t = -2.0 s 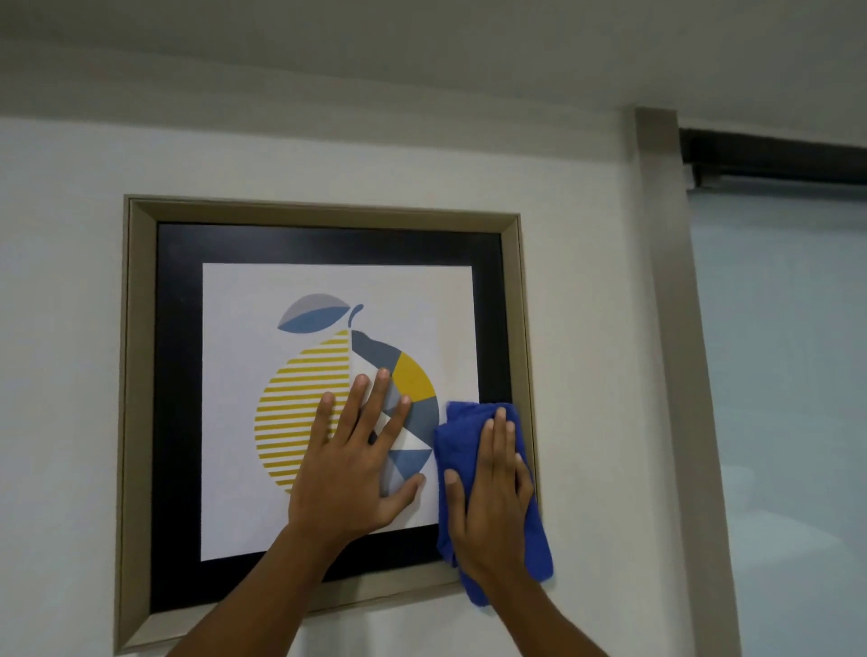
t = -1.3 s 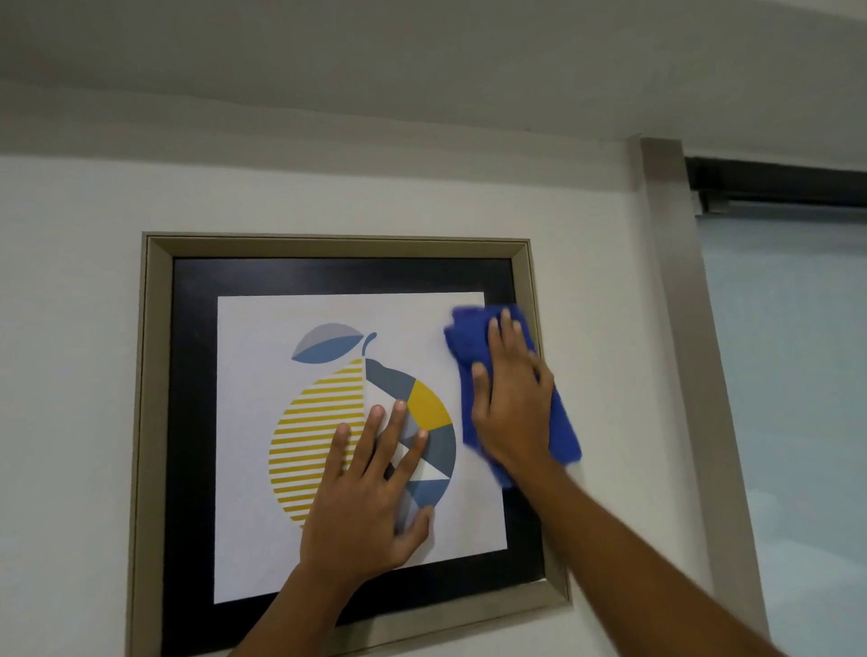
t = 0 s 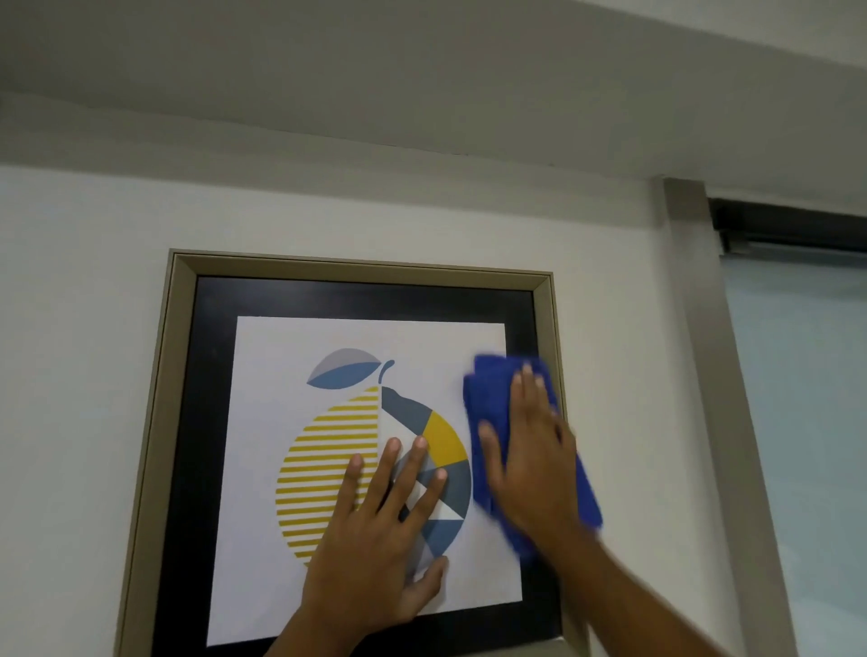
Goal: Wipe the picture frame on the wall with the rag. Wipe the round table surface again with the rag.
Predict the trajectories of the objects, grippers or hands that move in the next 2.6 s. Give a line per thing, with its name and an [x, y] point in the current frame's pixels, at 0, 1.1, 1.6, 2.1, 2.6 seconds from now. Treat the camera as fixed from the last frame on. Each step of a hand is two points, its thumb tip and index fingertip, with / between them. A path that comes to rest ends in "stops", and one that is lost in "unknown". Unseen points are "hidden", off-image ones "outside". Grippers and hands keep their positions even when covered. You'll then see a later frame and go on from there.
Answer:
blue rag: [527, 452] [516, 410] [579, 603] outside hidden
left hand: [449, 567]/[432, 482] [443, 549]/[434, 467] [538, 642]/[511, 527] outside unknown
right hand: [480, 417]/[515, 371] [482, 409]/[521, 367] [556, 617]/[568, 552] outside unknown

